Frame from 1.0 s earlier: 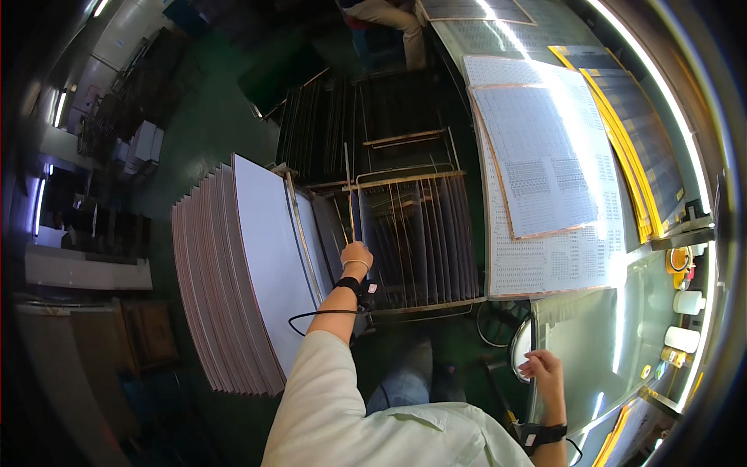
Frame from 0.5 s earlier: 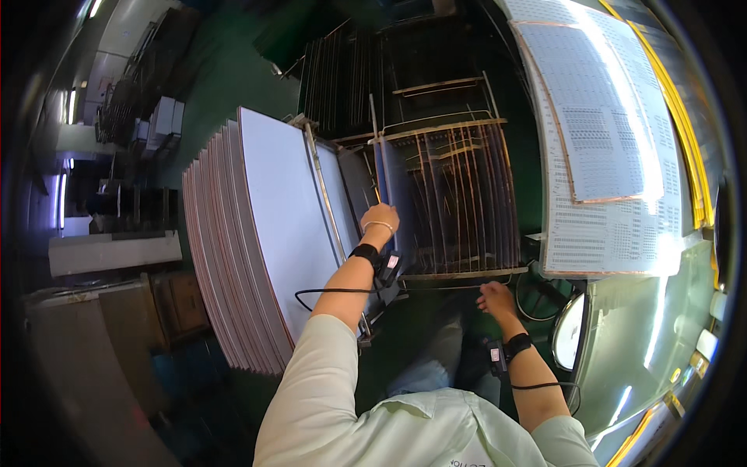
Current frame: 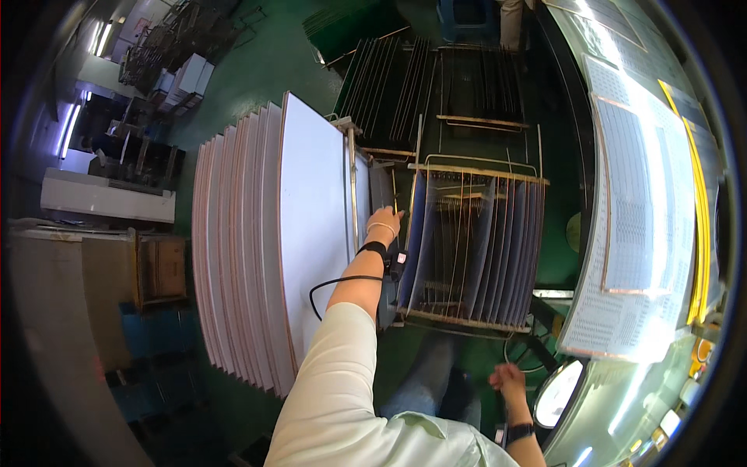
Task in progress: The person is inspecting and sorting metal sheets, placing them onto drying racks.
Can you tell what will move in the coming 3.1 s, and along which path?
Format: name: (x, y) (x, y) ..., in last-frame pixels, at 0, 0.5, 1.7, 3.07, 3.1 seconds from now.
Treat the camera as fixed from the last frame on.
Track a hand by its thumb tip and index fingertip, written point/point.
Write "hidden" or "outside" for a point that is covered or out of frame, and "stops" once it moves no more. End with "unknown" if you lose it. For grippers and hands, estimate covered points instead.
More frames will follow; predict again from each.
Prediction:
gray sheet with copper edge: (383, 216) (387, 213) (396, 212) (596, 457) (590, 458)
left hand: (403, 212)/(394, 216) (404, 214)/(401, 216) (430, 229)/(417, 234) (541, 441)/(531, 444) (540, 445)/(531, 447)
right hand: (503, 366)/(498, 369) (514, 364)/(508, 366) (500, 366)/(495, 366) outside outside

